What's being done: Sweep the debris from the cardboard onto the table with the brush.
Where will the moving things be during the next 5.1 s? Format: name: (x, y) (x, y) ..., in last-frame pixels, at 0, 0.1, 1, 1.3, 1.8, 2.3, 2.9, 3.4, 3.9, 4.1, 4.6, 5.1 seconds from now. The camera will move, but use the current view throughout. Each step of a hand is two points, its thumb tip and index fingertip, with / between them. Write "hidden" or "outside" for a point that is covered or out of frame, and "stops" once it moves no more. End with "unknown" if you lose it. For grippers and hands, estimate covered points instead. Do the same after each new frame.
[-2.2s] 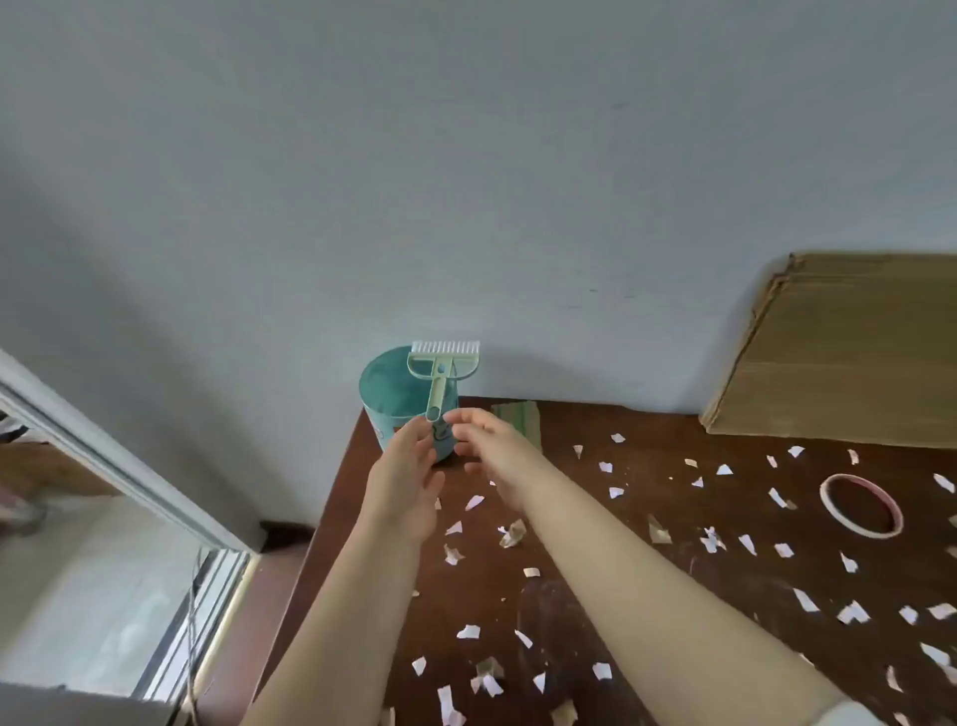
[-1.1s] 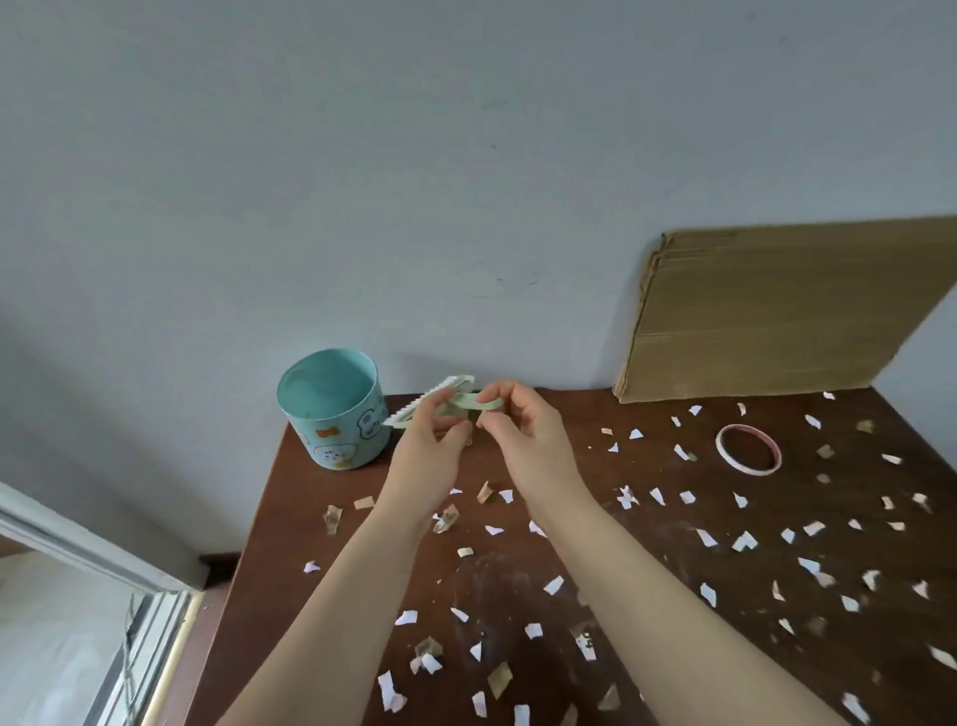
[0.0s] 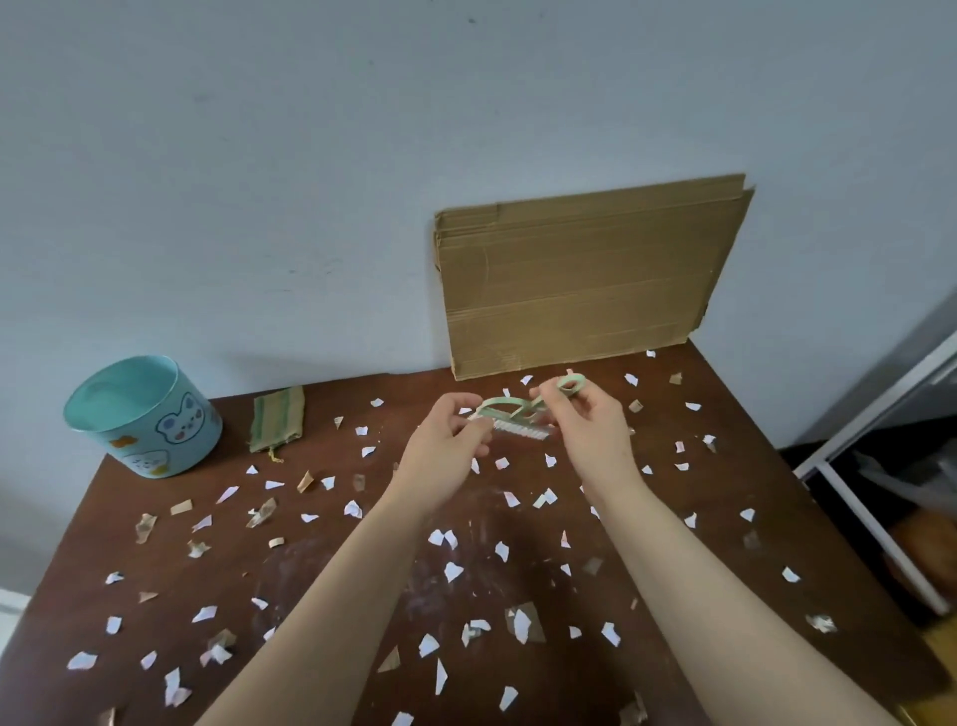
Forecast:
small pale green brush: (526, 410) (541, 398) (605, 375) (606, 371) (568, 338) (530, 336) (534, 347) (489, 340) (479, 373) (485, 391) (458, 400) (461, 350)
white and red tape roll: (565, 414) (565, 414) (565, 414) (569, 409) (528, 369) (428, 368) (434, 345) (388, 325) (390, 340) (392, 343) (387, 343) (377, 331)
flattened brown cardboard: (583, 280) (583, 280) (583, 280) (583, 280) (583, 280) (583, 280) (576, 269) (538, 220) (537, 236) (539, 238) (533, 239) (523, 226)
white and brown paper scraps: (546, 494) (546, 494) (546, 494) (546, 494) (546, 494) (546, 494) (546, 494) (546, 494) (499, 476) stops
left hand: (486, 415)/(487, 402) (499, 426)/(506, 422) (581, 425)/(577, 418) (585, 416)/(576, 415) (521, 349)/(524, 362) (462, 332)/(440, 331) (473, 314)/(461, 315) (421, 290)/(411, 289) (424, 300)/(411, 300) (425, 305)/(415, 306) (420, 305)/(410, 304) (411, 295)/(401, 290)
right hand: (545, 385)/(535, 395) (561, 380)/(555, 385) (618, 366)/(612, 366) (622, 365)/(615, 364) (588, 334)/(584, 332) (544, 327)/(539, 329) (550, 335)/(544, 336) (497, 336)/(493, 336) (487, 364)/(484, 369) (490, 371)/(491, 380) (463, 390)/(461, 393) (469, 352)/(467, 348)

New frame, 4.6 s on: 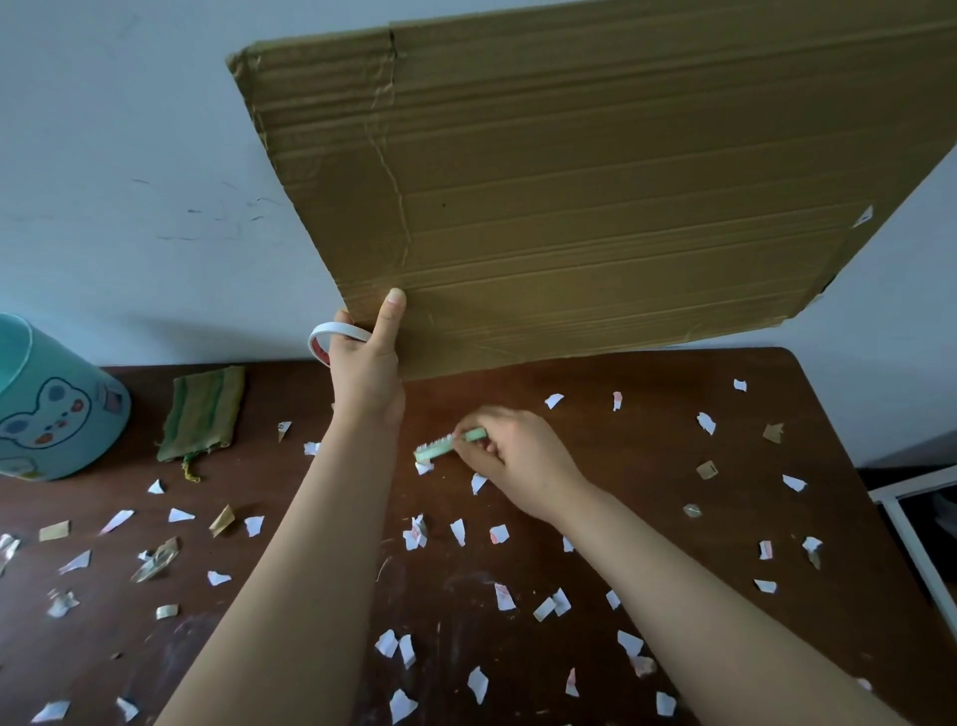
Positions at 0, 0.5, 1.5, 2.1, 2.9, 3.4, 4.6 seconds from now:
small pale green brush: (443, 445) (461, 358) (541, 370) (531, 401) (615, 358) (637, 462) (712, 389)
white and red tape roll: (341, 344) (328, 323) (358, 345) (389, 370) (429, 367) (461, 377) (513, 388)
flattened brown cardboard: (603, 192) (588, 166) (610, 194) (632, 213) (674, 193) (708, 195) (757, 194)
white and brown paper scraps: (493, 530) (492, 529) (501, 532) (536, 532) (549, 529) (564, 531) (618, 547)
left hand: (398, 289)/(383, 285) (386, 272)/(372, 259) (410, 290)/(383, 292) (429, 314)/(419, 303) (456, 306)/(451, 296) (486, 312)/(479, 312) (529, 324)/(524, 322)
right hand: (452, 433)/(450, 431) (473, 366)/(471, 353) (559, 377)/(557, 369) (551, 396)/(547, 403) (634, 362)/(628, 358) (653, 427)/(665, 450) (736, 386)/(727, 390)

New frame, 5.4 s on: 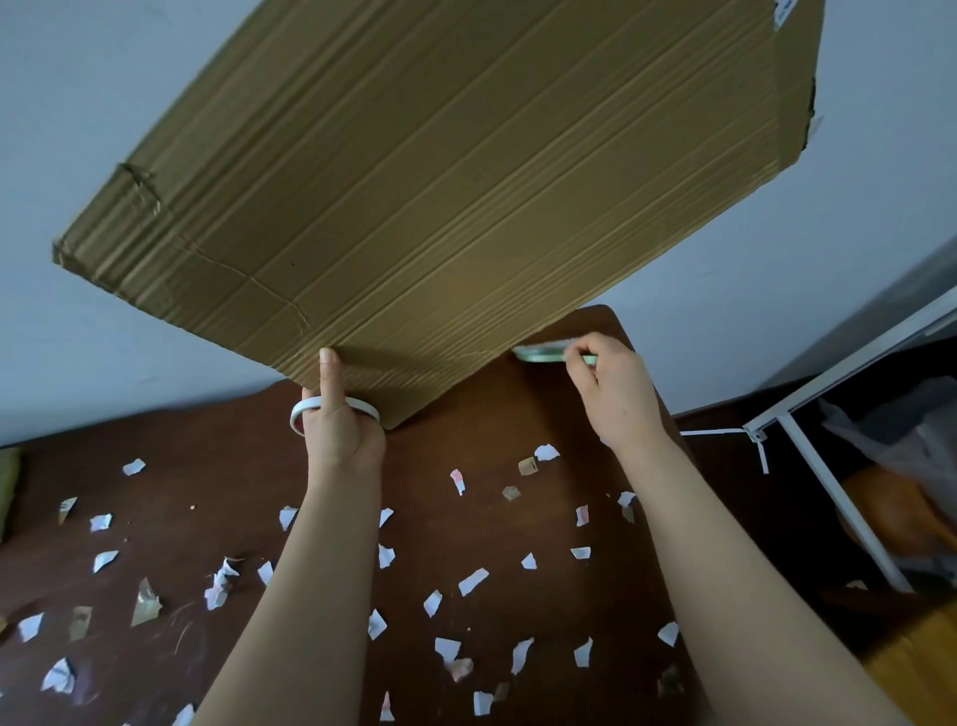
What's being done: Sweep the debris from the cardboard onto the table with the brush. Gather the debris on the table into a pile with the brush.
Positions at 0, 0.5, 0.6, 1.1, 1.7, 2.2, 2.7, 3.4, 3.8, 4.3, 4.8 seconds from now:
small pale green brush: (547, 353) (565, 363) (569, 341) (512, 395) (425, 390) (425, 383) (429, 401) (491, 422) (486, 426) (442, 574) (436, 556)
white and red tape roll: (333, 416) (332, 414) (333, 417) (306, 418) (213, 417) (215, 396) (176, 447) (392, 427) (393, 436) stops
flattened brown cardboard: (501, 172) (497, 172) (499, 173) (481, 180) (423, 223) (431, 241) (426, 243) (430, 248) (434, 260) stops
white and brown paper scraps: (478, 546) (489, 548) (488, 549) (472, 554) (377, 556) (377, 556) (377, 556) (377, 556) (377, 556) (435, 603) (410, 600)
left hand: (330, 350)/(338, 344) (331, 348)/(335, 342) (333, 350)/(339, 344) (307, 351)/(313, 346) (236, 355)/(232, 361) (262, 339)/(257, 335) (181, 398)/(209, 411) (423, 432)/(416, 439) (397, 448)/(400, 450) (379, 610)/(385, 619) outside/(364, 712)
right hand: (572, 346)/(569, 348) (589, 348)/(585, 362) (590, 327)/(585, 335) (538, 362)/(535, 376) (447, 370)/(445, 384) (447, 366)/(445, 378) (446, 384)/(448, 396) (511, 416)/(511, 417) (498, 426)/(498, 407) (451, 564)/(453, 559) (451, 562)/(448, 538)

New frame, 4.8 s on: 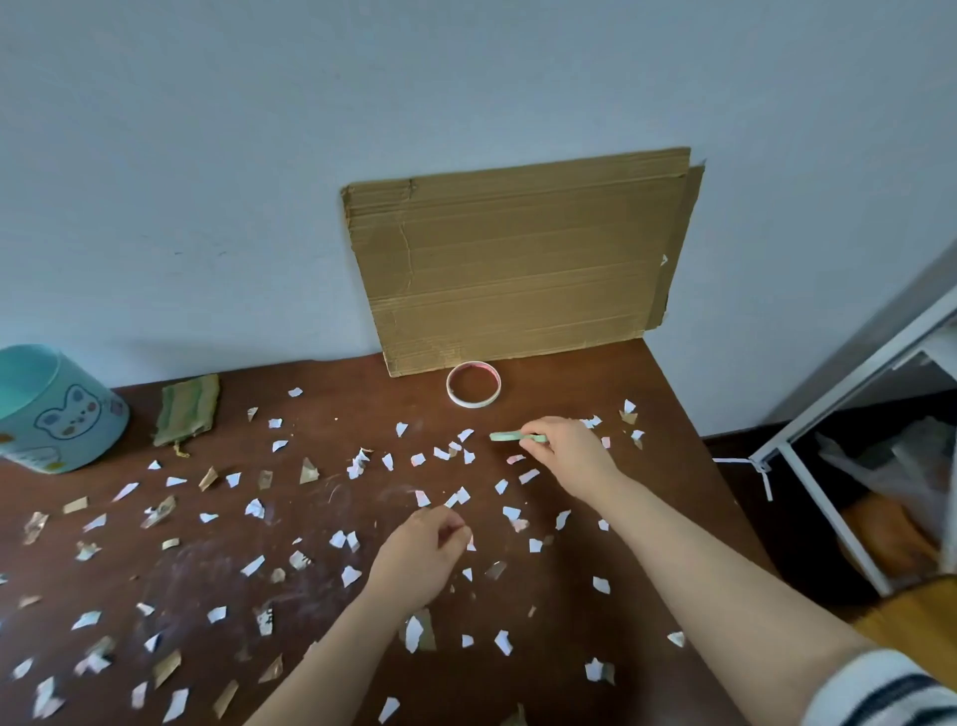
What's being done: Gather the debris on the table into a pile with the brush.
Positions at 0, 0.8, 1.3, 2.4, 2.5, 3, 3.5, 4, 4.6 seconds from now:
small pale green brush: (513, 436) (573, 405) (581, 406) (619, 453) (619, 466) (636, 413) (661, 401) (640, 482) (620, 486)
white and brown paper scraps: (486, 482) (524, 483) (531, 478) (573, 478) (576, 480) (580, 486) (584, 484) (582, 482) (564, 486)
left hand: (467, 520)/(466, 521) (528, 508)/(520, 507) (540, 501)/(538, 500) (569, 486)/(567, 488) (570, 486)/(568, 488) (575, 483)/(572, 484) (587, 493)/(583, 492) (589, 516)/(584, 515) (581, 543)/(576, 541)
right hand: (524, 435)/(519, 429) (583, 404)/(578, 408) (594, 407)/(585, 404) (625, 454)/(622, 455) (627, 461)/(618, 460) (647, 413)/(639, 413) (672, 403)/(662, 402) (644, 481)/(635, 481) (613, 487)/(606, 480)

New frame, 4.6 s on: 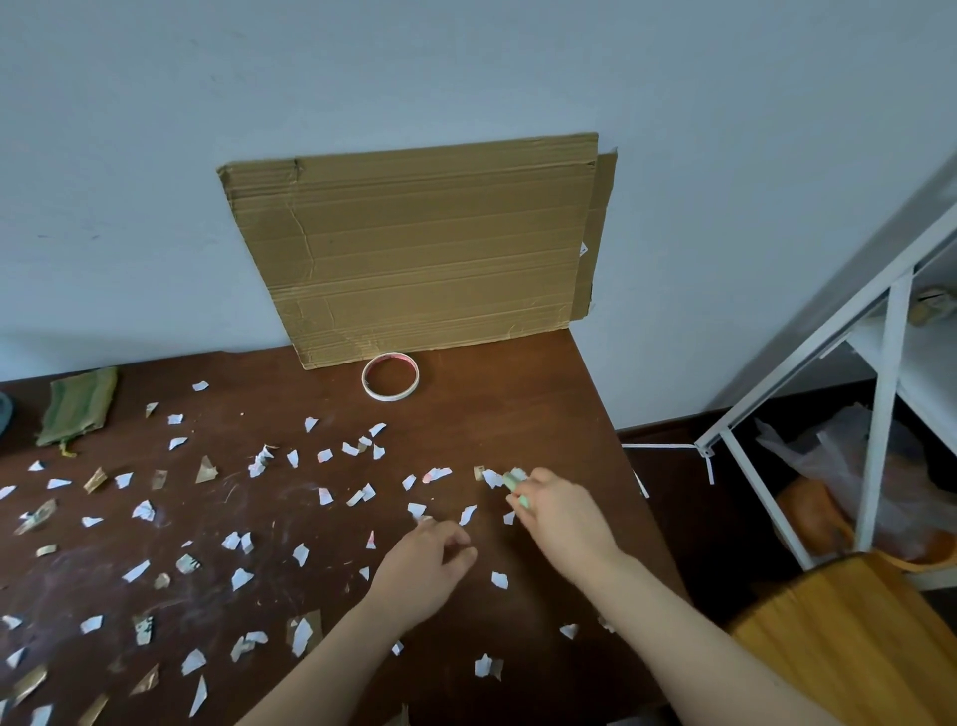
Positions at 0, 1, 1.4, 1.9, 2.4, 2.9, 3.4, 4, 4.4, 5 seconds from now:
small pale green brush: (517, 482) (588, 466) (525, 535) (563, 540) (619, 556) (624, 571) (586, 613) (549, 636) (635, 681) (563, 688)
white and brown paper scraps: (471, 482) (491, 497) (478, 506) (470, 519) (469, 532) (488, 536) (499, 542) (494, 540) (487, 548) (474, 560)
left hand: (475, 541)/(472, 539) (501, 552)/(497, 547) (486, 574)/(481, 562) (461, 620)/(461, 606) (471, 641)/(468, 611) (490, 636)/(473, 596) (532, 649)/(508, 600) (511, 677)/(487, 625) (496, 679)/(471, 627) (431, 674)/(430, 628)
right hand: (508, 483)/(507, 476) (585, 461)/(584, 464) (523, 536)/(517, 524) (558, 538)/(558, 529) (620, 538)/(629, 556) (619, 547)/(621, 560) (573, 595)/(566, 596) (536, 628)/(543, 635) (602, 615)/(627, 653) (527, 616)/(563, 658)

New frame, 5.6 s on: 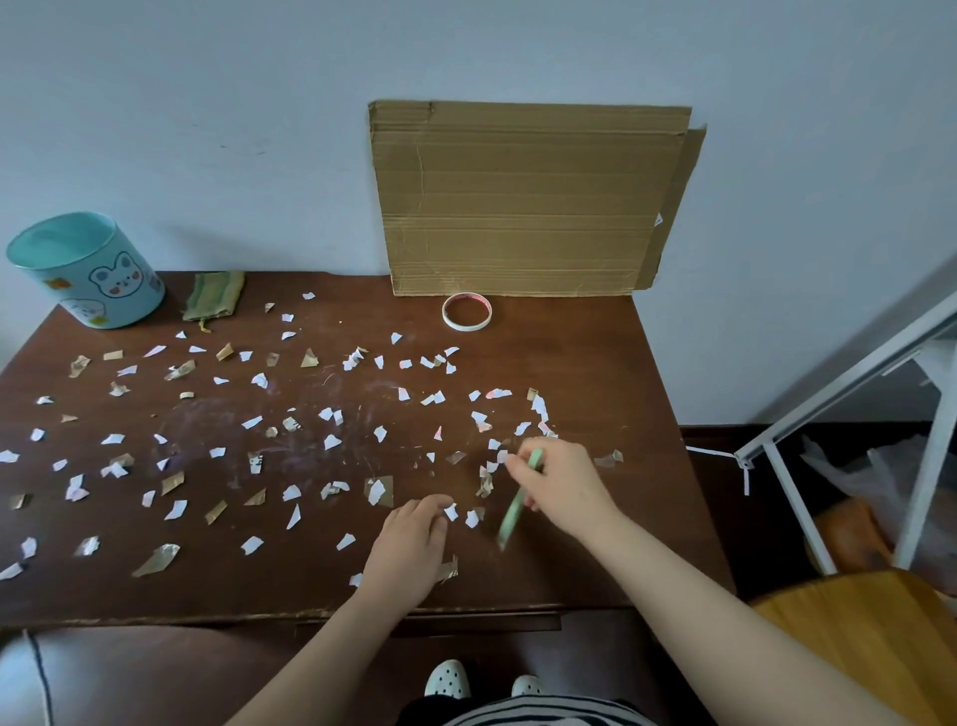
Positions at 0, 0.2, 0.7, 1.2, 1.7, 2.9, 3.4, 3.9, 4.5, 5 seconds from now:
small pale green brush: (516, 506) (536, 556) (482, 537) (430, 492) (445, 499) (461, 481) (578, 484) (519, 456) (582, 421) (617, 398)
white and brown paper scraps: (505, 443) (502, 441) (495, 440) (487, 427) (487, 424) (501, 416) (510, 419) (500, 410) (518, 411) (519, 408)
left hand: (437, 506)/(451, 489) (436, 502)/(451, 486) (416, 499)/(431, 488) (385, 494)/(402, 486) (405, 487)/(421, 479) (432, 467)/(444, 461) (480, 451)/(490, 449) (474, 447)/(482, 444) (510, 430)/(517, 432) (514, 431)/(522, 434)
right hand: (510, 456)/(528, 483) (514, 501)/(542, 527) (472, 495)/(486, 508) (420, 456)/(432, 472) (435, 463)/(449, 479) (450, 446)/(465, 460) (560, 443)/(574, 449) (507, 425)/(507, 429) (571, 422)/(563, 423) (608, 397)/(603, 400)

